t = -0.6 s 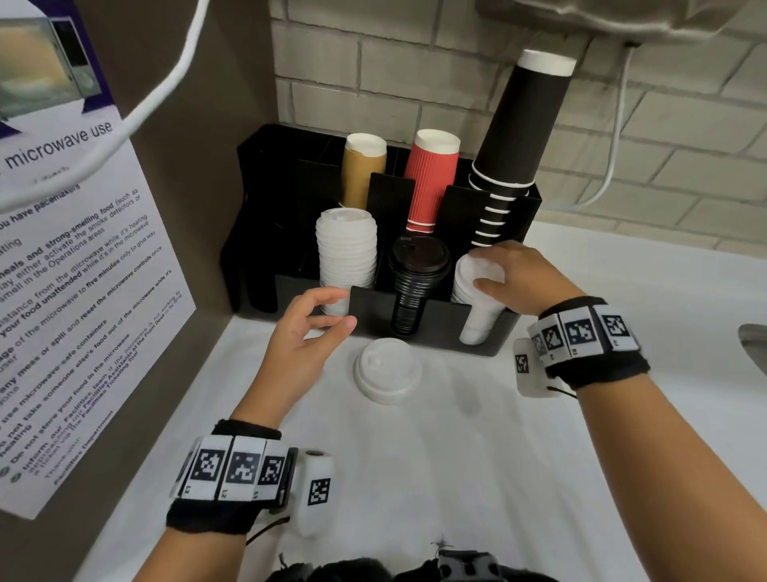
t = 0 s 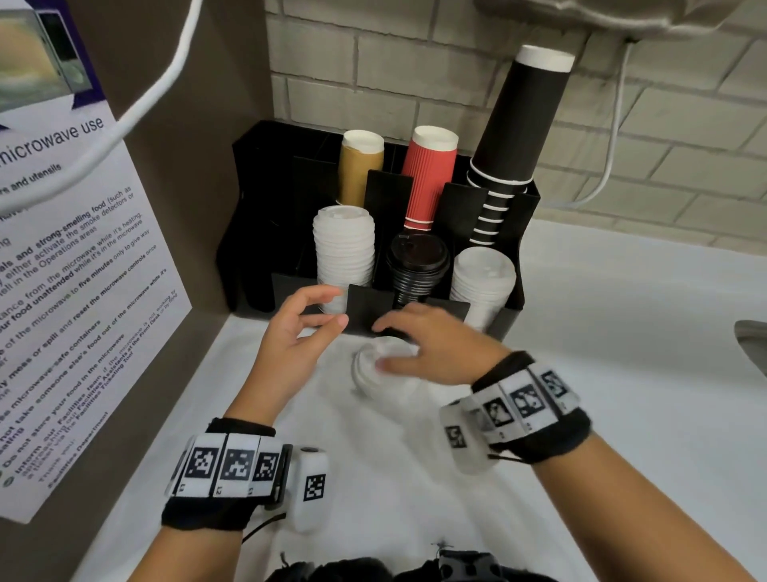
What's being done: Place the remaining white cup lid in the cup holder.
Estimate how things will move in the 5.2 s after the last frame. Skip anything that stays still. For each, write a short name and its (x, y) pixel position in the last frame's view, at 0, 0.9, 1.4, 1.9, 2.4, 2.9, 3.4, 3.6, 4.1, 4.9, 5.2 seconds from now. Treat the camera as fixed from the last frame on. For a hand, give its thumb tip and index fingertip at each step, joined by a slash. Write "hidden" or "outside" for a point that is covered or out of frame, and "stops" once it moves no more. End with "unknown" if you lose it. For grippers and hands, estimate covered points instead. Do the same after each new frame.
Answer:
short stack of white cup lids: (385, 364) (385, 317) (387, 313) (489, 223) (475, 248) (470, 256) (466, 256) (467, 261) (473, 269) stops
left hand: (342, 318)/(341, 291) (397, 374)/(378, 287) (400, 372)/(382, 277) (354, 323)/(344, 278) (338, 318)/(334, 287) (337, 318)/(334, 290) (336, 316)/(333, 288) (342, 317)/(340, 289) (345, 317)/(339, 289) (347, 320)/(345, 292) (349, 321)/(347, 293)
right hand: (375, 364)/(371, 325) (376, 349)/(376, 286) (381, 353)/(385, 279) (474, 247)/(496, 195) (470, 269)/(466, 225) (465, 279)/(460, 242) (455, 267)/(465, 234) (458, 269)/(462, 233) (467, 287)/(468, 243) (365, 398)/(355, 344) (373, 410)/(358, 357)

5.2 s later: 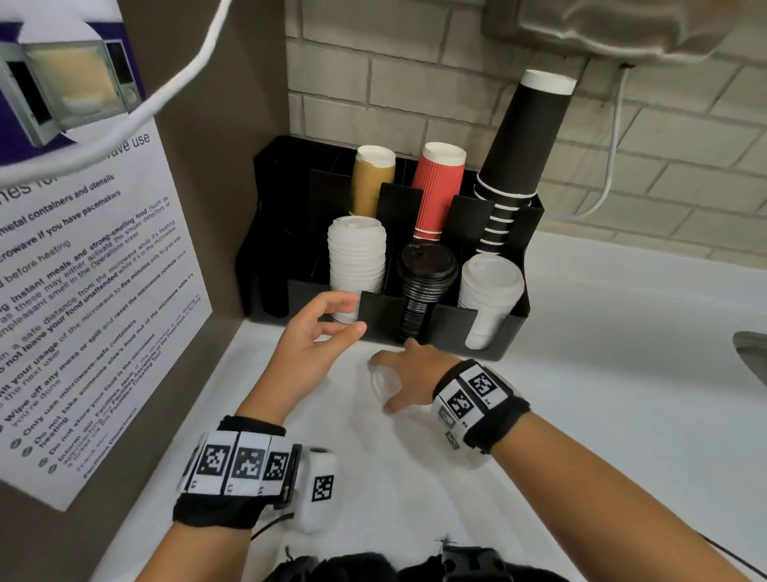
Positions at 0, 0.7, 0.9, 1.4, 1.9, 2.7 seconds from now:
single white cup lid: (386, 380) (503, 267) (493, 268) (487, 271) stops
left hand: (365, 324)/(363, 298) (343, 336)/(344, 313) (343, 337)/(343, 312) (355, 340)/(355, 316) (360, 341)/(362, 316) (358, 346)/(362, 324)
right hand: (384, 413)/(369, 362) (488, 283)/(495, 243) (482, 281)/(484, 244) (472, 289)/(478, 251) (468, 286)/(470, 249) (489, 292)/(504, 259)

